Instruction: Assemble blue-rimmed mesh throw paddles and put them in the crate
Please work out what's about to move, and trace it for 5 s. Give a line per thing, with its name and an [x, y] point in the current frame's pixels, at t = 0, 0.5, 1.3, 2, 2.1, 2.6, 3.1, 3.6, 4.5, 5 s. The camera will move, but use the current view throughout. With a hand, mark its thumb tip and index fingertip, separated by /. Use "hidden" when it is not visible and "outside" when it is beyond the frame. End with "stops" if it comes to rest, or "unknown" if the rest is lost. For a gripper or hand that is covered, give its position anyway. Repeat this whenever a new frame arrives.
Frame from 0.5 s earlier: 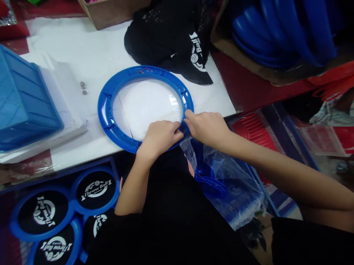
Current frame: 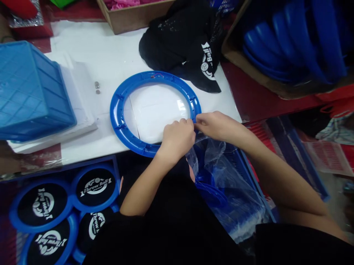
blue plastic paddle ring: [155, 115] [151, 108] [151, 110] [151, 110] [153, 110] [150, 114] stops
left hand: [188, 129]/[186, 129] [172, 136]/[173, 140] [180, 130]/[179, 131] [179, 131]/[177, 135] [178, 132]/[176, 137] [178, 136]/[176, 140] [175, 137]/[176, 140] [181, 133]/[181, 134] [182, 134]/[180, 134] [181, 135]/[179, 138]
right hand: [194, 125]/[201, 130] [187, 124]/[192, 128] [189, 129]/[192, 133] [189, 120]/[190, 124] [189, 122]/[190, 126] [186, 134]/[186, 137] [187, 127]/[190, 130] [189, 130]/[191, 134] [189, 129]/[190, 134] [195, 128]/[194, 133]

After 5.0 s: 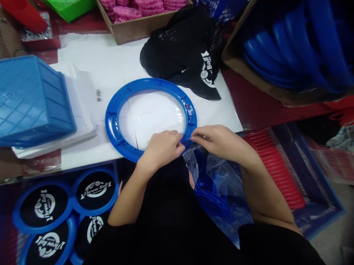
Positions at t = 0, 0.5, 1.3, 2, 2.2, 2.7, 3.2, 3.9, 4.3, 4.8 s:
left hand: [179, 143]/[177, 145] [178, 143]/[176, 146] [177, 143]/[178, 145] [179, 145]/[182, 142] [179, 145]/[181, 143] [180, 145]/[183, 144] [180, 147]/[183, 139] [173, 147]/[183, 136] stops
right hand: [193, 136]/[192, 141] [190, 132]/[192, 135] [189, 132]/[196, 138] [198, 135]/[191, 140] [197, 136]/[190, 140] [197, 135]/[192, 138] [186, 131]/[187, 136] [189, 129]/[192, 136] [191, 128]/[192, 131] [190, 119]/[188, 124]

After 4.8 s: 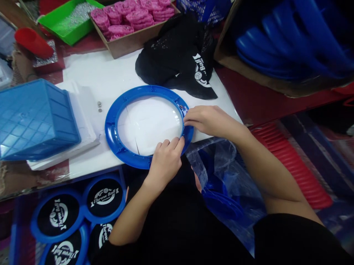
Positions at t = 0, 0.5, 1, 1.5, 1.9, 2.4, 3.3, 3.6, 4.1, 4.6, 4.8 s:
blue plastic paddle ring: [149, 127] [150, 128] [148, 131] [147, 132] [150, 126] [151, 126] [158, 120] stops
left hand: [173, 150]/[182, 138] [174, 150]/[183, 139] [182, 137]/[181, 137] [177, 145]/[178, 149] [176, 148]/[177, 149] [177, 144]/[179, 146] [175, 147]/[183, 143] [175, 148]/[182, 143] stops
right hand: [187, 122]/[186, 126] [187, 124]/[187, 127] [187, 130]/[188, 133] [187, 129]/[190, 133] [188, 137]/[188, 142] [189, 136]/[189, 142] [189, 137]/[181, 140] [194, 137]/[186, 139] [193, 142]/[183, 140] stops

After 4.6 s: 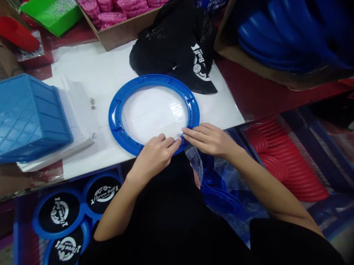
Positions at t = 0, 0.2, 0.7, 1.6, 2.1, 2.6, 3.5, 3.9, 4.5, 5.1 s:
blue plastic paddle ring: [154, 117] [154, 117] [154, 117] [154, 117] [161, 118] [160, 123] [158, 128] [157, 132] [161, 133] [160, 130]
black Throw Ball mesh disc: [196, 61] [196, 61] [196, 61] [196, 61] [196, 61] [196, 61] [190, 59] [202, 48] [209, 45] [196, 37]
left hand: [170, 148]/[180, 139] [170, 148]/[180, 139] [168, 147]/[180, 139] [168, 148]/[181, 139] [184, 142]/[183, 141] [156, 159]/[163, 148] [186, 161]/[182, 142] [153, 167]/[159, 154] [171, 168]/[171, 153] [155, 154]/[158, 139]
right hand: [192, 140]/[183, 138] [192, 140]/[181, 140] [192, 140]/[182, 138] [198, 139]/[187, 137] [198, 147]/[200, 152] [219, 106]/[218, 110] [183, 73]/[186, 67] [218, 10]/[218, 19] [236, 7]/[226, 15] [224, 1]/[228, 20]

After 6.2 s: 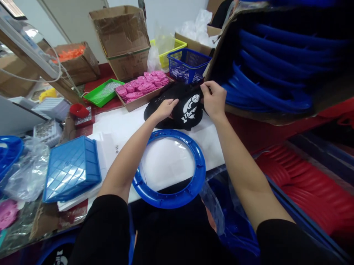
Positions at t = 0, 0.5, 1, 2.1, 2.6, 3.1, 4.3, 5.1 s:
black Throw Ball mesh disc: [189, 107] [174, 104] [171, 106] [165, 165] [162, 158] [159, 150] [160, 147] [157, 145]
left hand: [180, 101]/[179, 106] [161, 90]/[161, 98] [151, 86]/[157, 93] [160, 148]/[158, 148] [155, 147]/[155, 148] [153, 141]/[154, 139] [154, 135]/[154, 138] [154, 139]/[155, 140]
right hand: [202, 85]/[200, 89] [183, 91]/[183, 83] [181, 84]/[179, 88] [171, 145]/[170, 145] [166, 139]/[166, 142] [163, 137]/[163, 137] [167, 131]/[161, 132] [167, 138]/[163, 140]

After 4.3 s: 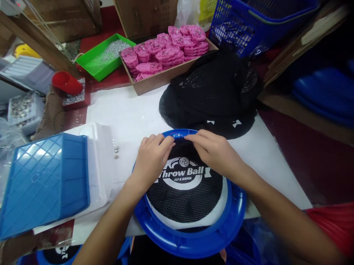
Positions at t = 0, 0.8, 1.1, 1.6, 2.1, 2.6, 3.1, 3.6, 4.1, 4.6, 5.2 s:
blue plastic paddle ring: [189, 193] [189, 193] [189, 193] [189, 193] [189, 193] [189, 193] [189, 193] [189, 193] [186, 185] [182, 178] [180, 177]
black Throw Ball mesh disc: [184, 179] [181, 180] [179, 179] [180, 177] [180, 177] [180, 177] [180, 177] [180, 179] [182, 180] [178, 186] [178, 189]
left hand: [172, 143]/[171, 145] [171, 153]/[173, 153] [168, 147]/[169, 146] [168, 146]/[172, 142] [167, 146]/[172, 143] [166, 146]/[172, 143] [165, 146]/[171, 144] [162, 145]/[170, 141] [185, 229]/[187, 218] [180, 227]/[186, 220] [178, 232]/[191, 237]
right hand: [195, 141]/[184, 140] [193, 152]/[184, 152] [191, 146]/[177, 148] [189, 144]/[175, 141] [190, 143]/[176, 141] [189, 144]/[175, 140] [190, 143]/[176, 141] [190, 143]/[176, 142] outside/[198, 243] [200, 224]/[194, 220] [200, 228]/[191, 238]

